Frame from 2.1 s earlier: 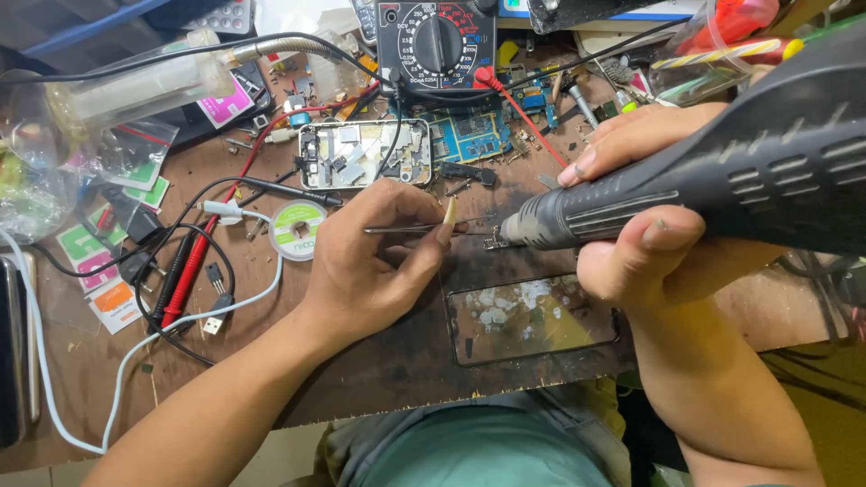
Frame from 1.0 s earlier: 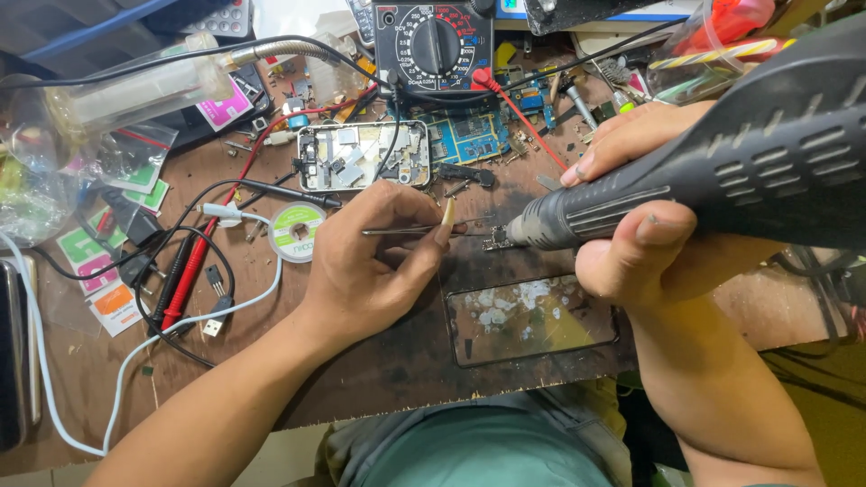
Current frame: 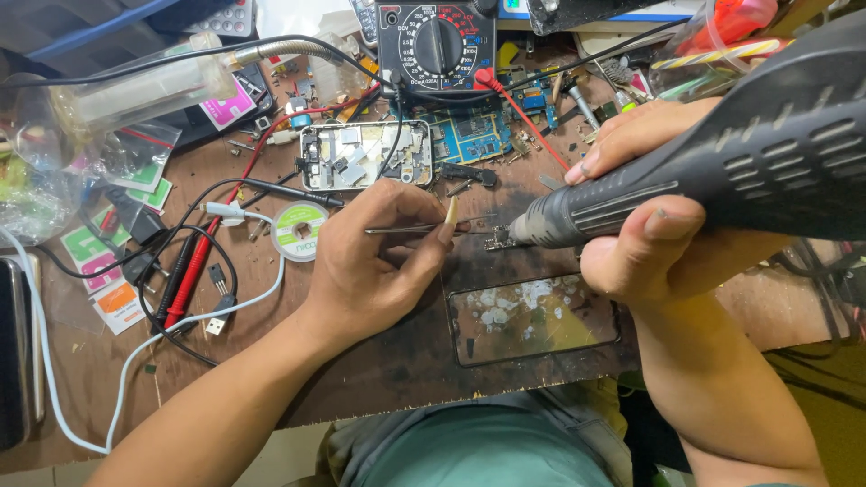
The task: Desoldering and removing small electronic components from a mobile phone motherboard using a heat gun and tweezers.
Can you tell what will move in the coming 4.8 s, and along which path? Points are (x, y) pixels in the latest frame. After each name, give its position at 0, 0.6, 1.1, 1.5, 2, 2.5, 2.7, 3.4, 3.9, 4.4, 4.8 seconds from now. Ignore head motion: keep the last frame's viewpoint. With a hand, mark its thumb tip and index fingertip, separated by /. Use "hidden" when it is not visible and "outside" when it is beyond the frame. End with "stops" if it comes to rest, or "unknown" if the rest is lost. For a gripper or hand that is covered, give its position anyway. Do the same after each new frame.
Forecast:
metal tweezers: (426, 230) (438, 233) (446, 236) (447, 235) (449, 237) (449, 237) (449, 237) (447, 237) (428, 236) stops
left hand: (445, 223)/(433, 224) (455, 227)/(454, 220) (463, 235)/(459, 228) (463, 233)/(458, 229) (464, 233)/(459, 232) (464, 235)/(459, 230) (465, 234)/(461, 229) (463, 232)/(458, 231) (445, 229)/(442, 225) (445, 228)/(440, 220) (444, 224)/(435, 222)
right hand: (660, 200)/(649, 149) (665, 200)/(649, 160) (664, 203)/(630, 189) (660, 204)/(662, 143) (664, 203)/(655, 150) (664, 204)/(627, 189) (662, 205)/(634, 179) (670, 208)/(641, 184) (668, 213)/(675, 153) (685, 208)/(709, 117) (674, 214)/(649, 181)

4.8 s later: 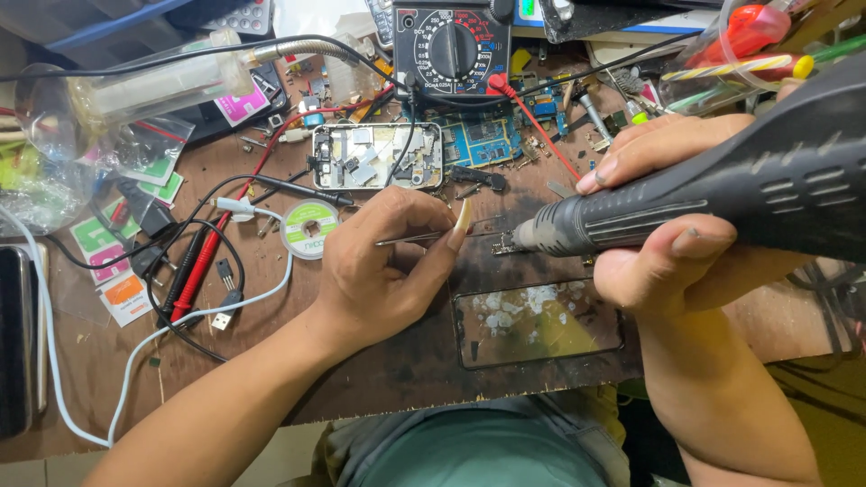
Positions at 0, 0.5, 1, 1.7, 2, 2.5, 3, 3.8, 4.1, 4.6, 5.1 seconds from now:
left hand: (454, 227)/(446, 225) (458, 230)/(450, 226) (456, 229)/(451, 228) (456, 232)/(451, 230) (457, 232)/(455, 229) (460, 234)/(455, 228) (462, 238)/(457, 236) stops
right hand: (690, 222)/(661, 190) (701, 225)/(737, 150) (686, 225)/(662, 183) (698, 219)/(707, 154) (696, 217)/(695, 166) (705, 230)/(778, 117) (700, 218)/(680, 182) (697, 237)/(721, 155) (695, 237)/(689, 167) (692, 222)/(734, 146) (687, 234)/(665, 175)

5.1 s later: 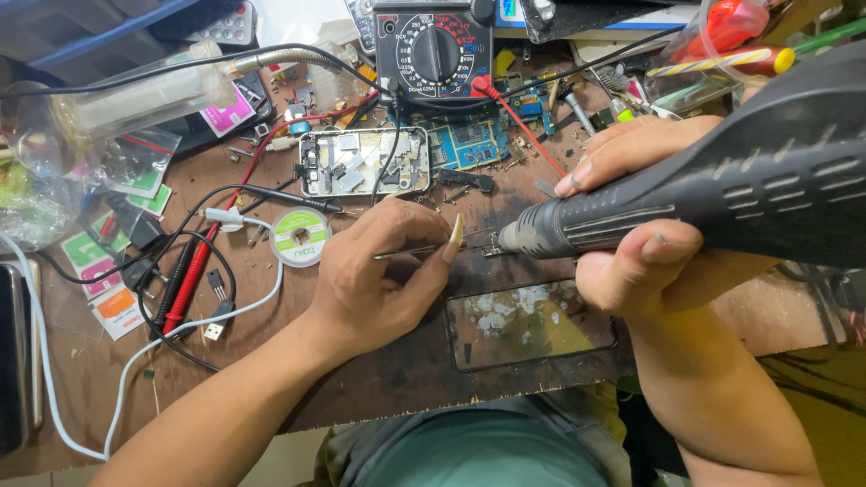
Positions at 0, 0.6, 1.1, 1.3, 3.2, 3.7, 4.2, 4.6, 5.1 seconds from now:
green and red flux syringe: hidden hidden hidden hidden (655, 159) (655, 159) (655, 159) (655, 159) (635, 130)
right hand: (659, 235)/(643, 174) (680, 223)/(675, 160) (665, 229)/(652, 163) (655, 242)/(641, 248) unknown

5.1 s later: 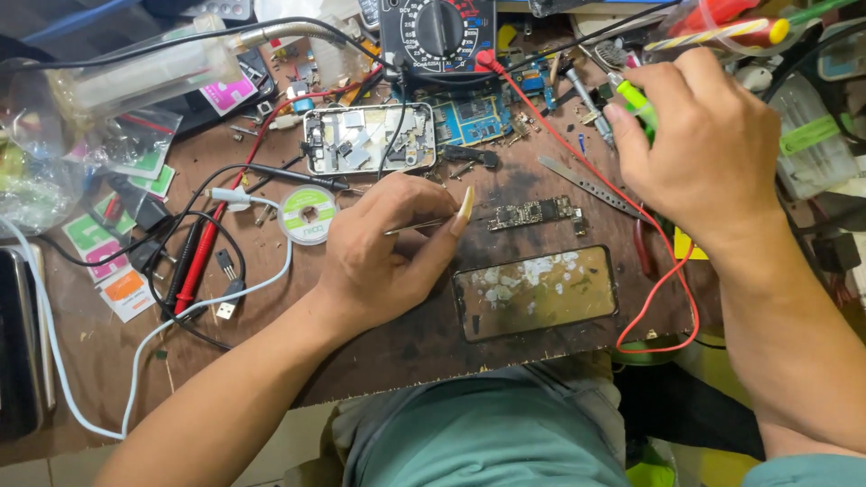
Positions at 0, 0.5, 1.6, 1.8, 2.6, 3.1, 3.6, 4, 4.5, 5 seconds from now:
metal tweezers: (440, 223) (441, 220) (434, 207) (435, 208) (433, 207) (434, 205) (433, 206) (436, 207) (443, 209) (447, 208)
green and red flux syringe: (636, 103) (611, 138) (576, 135) (573, 135) (570, 139) (568, 141) (566, 144) (570, 144) (643, 144) (648, 147)
left hand: (456, 214)/(447, 215) (458, 213)/(448, 217) (452, 206)/(431, 197) (453, 207)/(433, 198) (451, 203)/(430, 195) (451, 203)/(429, 198) (450, 202)/(429, 200) (453, 205)/(428, 206) (462, 206)/(439, 206) (464, 207)/(442, 207)
right hand: (617, 110)/(633, 79) (651, 110)/(642, 78) (652, 47)/(609, 64) (648, 49)/(606, 68) (646, 54)/(601, 72) (646, 55)/(600, 73) (642, 59)/(600, 75) (651, 57)/(603, 74) (760, 62)/(691, 69) (766, 63)/(696, 74)

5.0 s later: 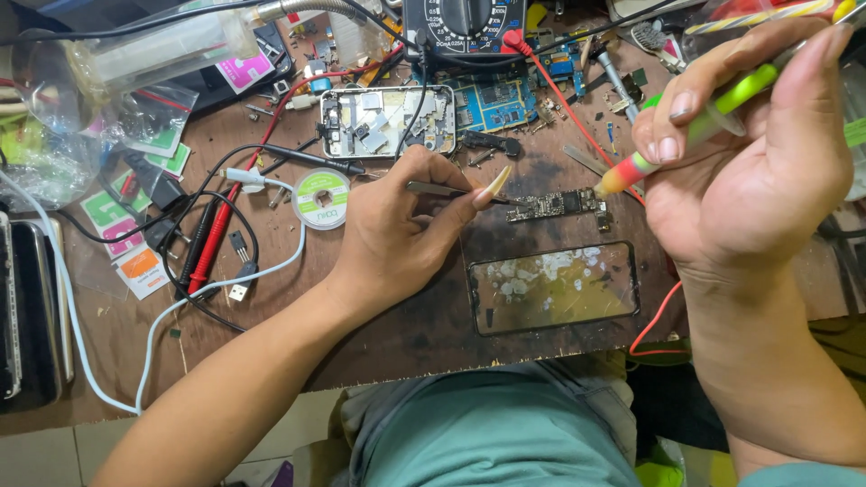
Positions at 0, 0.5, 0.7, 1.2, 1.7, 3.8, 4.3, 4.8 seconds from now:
black heat gun: hidden hidden hidden hidden hidden hidden (830, 101) (721, 139)
green and red flux syringe: (686, 134) (681, 134) (680, 133) (681, 133) (767, 126) (640, 161) stops
right hand: (829, 42)/(745, 55) (819, 44)/(740, 57) (817, 43)/(739, 59) (820, 44)/(737, 65) (856, 83)/(800, 62) unknown

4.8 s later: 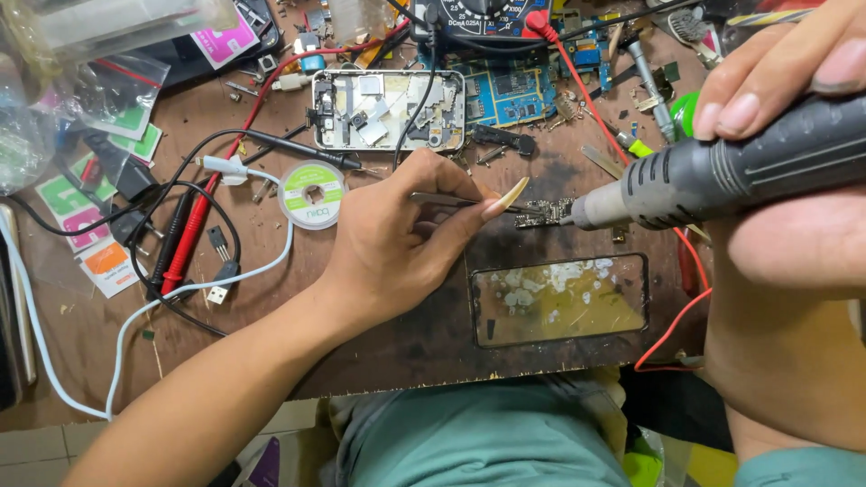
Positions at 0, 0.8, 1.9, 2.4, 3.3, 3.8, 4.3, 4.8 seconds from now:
black heat gun: (771, 160) (748, 141) (777, 131) (853, 108) outside outside outside outside
right hand: outside/(845, 73) (857, 154)/(727, 98) outside/(725, 101) outside/(729, 113) outside/(755, 95) outside/(815, 25) outside outside/(779, 53)

